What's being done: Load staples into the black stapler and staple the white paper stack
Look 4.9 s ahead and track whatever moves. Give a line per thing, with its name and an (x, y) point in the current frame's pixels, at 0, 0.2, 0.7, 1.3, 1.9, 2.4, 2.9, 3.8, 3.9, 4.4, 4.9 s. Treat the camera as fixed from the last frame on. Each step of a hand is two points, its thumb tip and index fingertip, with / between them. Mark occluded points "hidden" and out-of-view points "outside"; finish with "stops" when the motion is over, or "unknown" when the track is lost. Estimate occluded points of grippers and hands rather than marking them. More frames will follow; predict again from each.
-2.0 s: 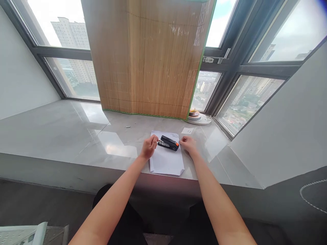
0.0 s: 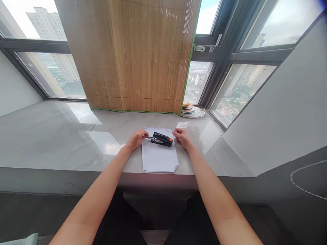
black stapler with orange button: (162, 140) (162, 140) (162, 140) (162, 140) (162, 140) (161, 139) (161, 138) (158, 143) (158, 144) (176, 127) (182, 125)
silver staple strip: (147, 137) (149, 134) (147, 130) (147, 132) (148, 134) (148, 136) (146, 136) hidden hidden hidden hidden
left hand: (147, 135)/(148, 138) (147, 135)/(151, 136) (143, 132)/(148, 132) (145, 132)/(147, 132) (149, 135)/(150, 135) (151, 137)/(152, 137) (150, 138)/(151, 137) (153, 147)/(150, 141) (153, 147)/(149, 141) (151, 131)/(151, 133) (157, 130)/(160, 130)
right hand: (171, 133)/(178, 136) (171, 133)/(178, 136) (171, 133)/(178, 136) (171, 133)/(178, 136) (170, 131)/(176, 136) (162, 140)/(163, 137) (162, 140)/(162, 137) (159, 144)/(157, 141) (158, 146)/(157, 141) (175, 128)/(176, 127) (182, 125)/(183, 124)

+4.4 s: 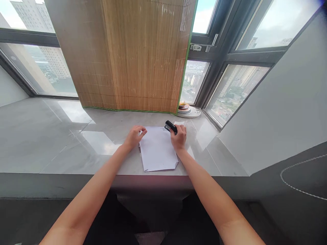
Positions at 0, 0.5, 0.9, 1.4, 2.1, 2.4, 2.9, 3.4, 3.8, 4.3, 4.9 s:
black stapler with orange button: (171, 127) (177, 126) (178, 127) (175, 129) (171, 129) (170, 129) (169, 129) (167, 130) (175, 127) (177, 124) (159, 136)
left hand: (146, 131)/(146, 133) (152, 130)/(155, 130) (154, 131)/(156, 130) (158, 134)/(163, 133) (157, 136)/(168, 136) (157, 135)/(168, 137) (157, 135)/(167, 136) (158, 135)/(168, 136) (158, 135)/(166, 136) (157, 135)/(164, 137) (139, 128)/(140, 127)
right hand: (171, 129)/(171, 127) (178, 125)/(179, 124) (177, 128)/(177, 126) (173, 129)/(170, 125) (170, 129)/(165, 125) (170, 129)/(164, 126) (170, 129)/(164, 127) (169, 131)/(163, 130) (175, 126)/(171, 123) (177, 126)/(179, 125) (169, 127)/(171, 130)

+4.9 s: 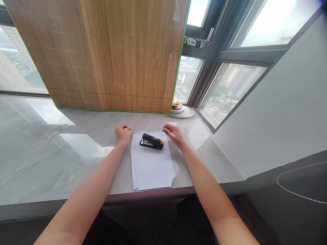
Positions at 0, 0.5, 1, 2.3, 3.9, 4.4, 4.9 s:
black stapler with orange button: (152, 142) (152, 142) (152, 141) (105, 143) stops
silver staple strip: hidden (174, 126) (174, 126) (174, 126) (116, 122) hidden hidden
left hand: (128, 132)/(129, 131) (128, 131)/(129, 131) (129, 131)/(130, 131) (129, 131)/(129, 132) (78, 143)/(73, 138) (77, 141)/(72, 138) (75, 141)/(70, 138)
right hand: (163, 131)/(165, 134) (184, 126)/(189, 131) (156, 140)/(152, 133) (193, 134)/(198, 137) (115, 128)/(116, 124) (198, 134)/(204, 142) (194, 138)/(202, 142)

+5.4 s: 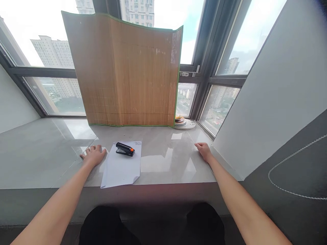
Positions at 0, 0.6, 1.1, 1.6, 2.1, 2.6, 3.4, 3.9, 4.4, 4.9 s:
black stapler with orange button: (125, 149) (125, 149) (125, 149) (126, 150) (137, 150) (160, 148) stops
white paper stack: (122, 165) (122, 165) (122, 165) (127, 166) (138, 166) (162, 164) (159, 164) stops
left hand: (104, 148)/(100, 146) (104, 148)/(100, 146) (103, 149)/(100, 147) (124, 155)/(116, 148) (136, 155)/(128, 148) (159, 154)/(150, 147) (141, 153)/(142, 147) (143, 151)/(146, 147) (151, 156)/(151, 149) (151, 156)/(149, 147)
right hand: (195, 145)/(202, 148) (196, 144)/(202, 148) (196, 144)/(202, 148) (195, 145)/(202, 149) (195, 145)/(202, 148) (195, 145)/(202, 148) (187, 140)/(191, 146) (162, 153)/(163, 149) (165, 153)/(163, 146) (173, 150)/(169, 151)

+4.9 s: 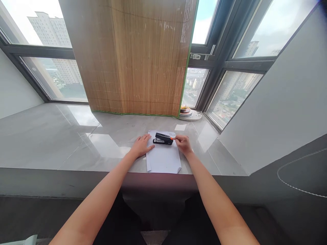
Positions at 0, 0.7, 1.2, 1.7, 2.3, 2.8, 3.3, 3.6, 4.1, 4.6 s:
black stapler with orange button: (163, 139) (163, 139) (163, 139) (161, 137) (153, 136) (159, 138) stops
silver staple strip: hidden hidden hidden hidden hidden (142, 134) (149, 140) (149, 142) (153, 137) (185, 126)
left hand: (153, 145)/(152, 137) (153, 145)/(151, 137) (153, 145)/(150, 137) (149, 137)/(148, 131) (140, 133)/(147, 133) (141, 130)/(142, 130) (148, 139)/(149, 139) (150, 144)/(151, 144) (145, 136)/(149, 137) (140, 131)/(140, 139)
right hand: (177, 140)/(172, 141) (178, 140)/(177, 142) (174, 133)/(171, 134) (161, 139)/(160, 135) (157, 141)/(150, 140) (160, 140)/(160, 137) (152, 145)/(151, 143) (152, 146)/(150, 145) (157, 140)/(154, 141) (187, 127)/(186, 128)

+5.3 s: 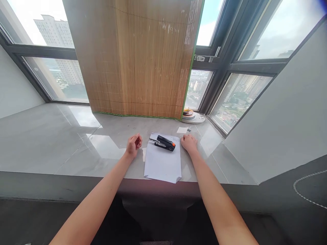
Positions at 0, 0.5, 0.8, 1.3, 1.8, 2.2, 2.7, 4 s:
black stapler with orange button: (165, 143) (165, 143) (165, 143) (165, 143) (165, 143) (168, 141) (168, 141) (173, 143)
silver staple strip: (129, 125) (132, 128) (133, 130) (135, 132) (142, 133) (149, 135) (151, 139) hidden
left hand: (139, 134)/(139, 141) (137, 131)/(136, 127) (135, 130)/(136, 130) (138, 134)/(139, 132) (144, 134)/(144, 133) (152, 135)/(151, 134) (154, 141)/(154, 141) (157, 145)/(156, 140)
right hand: (182, 137)/(183, 141) (184, 139)/(184, 142) (184, 138)/(184, 141) (183, 138)/(185, 141) (175, 139)/(178, 142) (164, 146)/(165, 142) (163, 145)/(164, 144) (167, 145)/(167, 143)

